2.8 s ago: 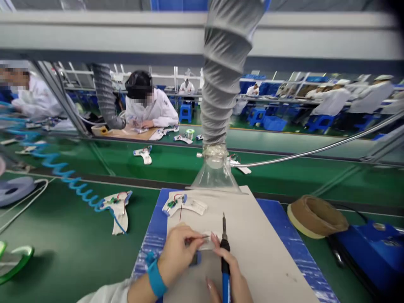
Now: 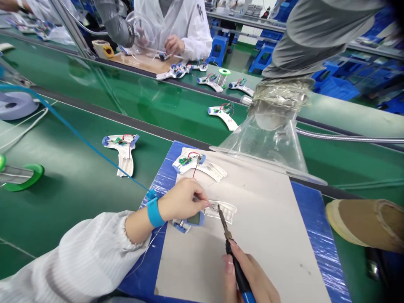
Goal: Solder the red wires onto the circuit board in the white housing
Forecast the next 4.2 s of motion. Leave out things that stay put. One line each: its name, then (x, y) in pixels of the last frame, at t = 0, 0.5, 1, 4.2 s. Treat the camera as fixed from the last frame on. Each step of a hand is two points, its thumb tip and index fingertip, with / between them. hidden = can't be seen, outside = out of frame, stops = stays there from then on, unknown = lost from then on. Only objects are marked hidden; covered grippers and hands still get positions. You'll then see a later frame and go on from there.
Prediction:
white housing with circuit board: (207, 211) (207, 210) (208, 210) (70, 85)
white housing with circuit board: (223, 115) (223, 115) (223, 115) (158, 108)
left hand: (207, 204)/(207, 209) (208, 203)/(208, 208) (208, 204)/(207, 208) (141, 90)/(132, 101)

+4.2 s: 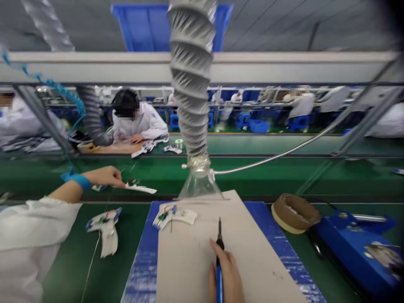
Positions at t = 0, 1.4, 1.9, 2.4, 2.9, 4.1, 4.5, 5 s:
blue-handled soldering iron: hidden (230, 287) outside outside outside outside outside outside
white housing with circuit board: (136, 187) (183, 266) (179, 270) (178, 270) (179, 271) (180, 271) (178, 273) (183, 273)
thin silver solder wire: (92, 261) (198, 294) (184, 262) (185, 263) (185, 263) (187, 262) (176, 242) hidden
left hand: (123, 180)/(117, 188) (188, 291)/outside (176, 260)/(174, 268) (176, 261)/(175, 269) (177, 261)/(175, 270) (179, 259)/(178, 267) (169, 248)/(171, 245) (186, 243)/(186, 248)

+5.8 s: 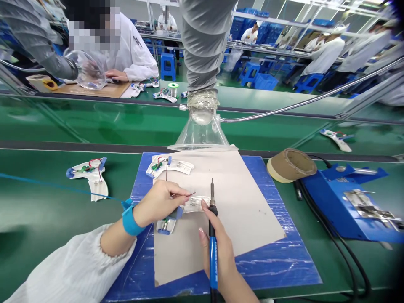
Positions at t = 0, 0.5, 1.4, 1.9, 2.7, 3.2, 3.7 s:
blue-handled soldering iron: (213, 229) (212, 231) (214, 232) (212, 241) (210, 244) (216, 242) (214, 241)
left hand: (189, 199)/(192, 199) (195, 203)/(196, 204) (188, 200)/(189, 205) stops
right hand: (203, 229)/(205, 209) (200, 235)/(205, 212) (202, 237)/(204, 215) (212, 241)/(207, 228) (211, 244)/(204, 232) (215, 242)/(212, 232) (213, 240)/(209, 230)

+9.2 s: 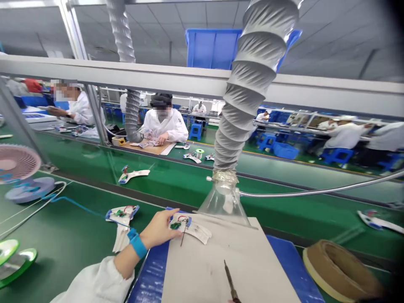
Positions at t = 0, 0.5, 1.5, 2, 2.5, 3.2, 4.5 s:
white housing with circuit board: (188, 226) (202, 291) (198, 275) (198, 274) (197, 275) (197, 277) (197, 287)
left hand: (181, 231)/(179, 211) outside/(205, 271) (191, 266)/(192, 274) (192, 266)/(191, 272) (192, 265)/(191, 273) (195, 265)/(193, 274) (196, 264)/(201, 273)

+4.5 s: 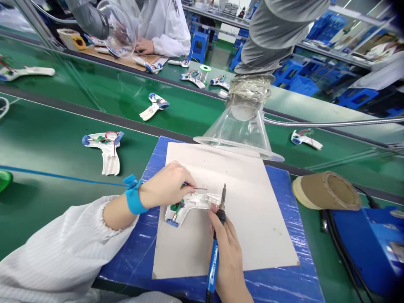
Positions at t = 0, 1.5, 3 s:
left hand: (193, 187)/(197, 193) (198, 199)/(200, 204) (202, 197)/(201, 204)
right hand: (213, 232)/(211, 211) (221, 243)/(218, 236) (219, 239)/(217, 230)

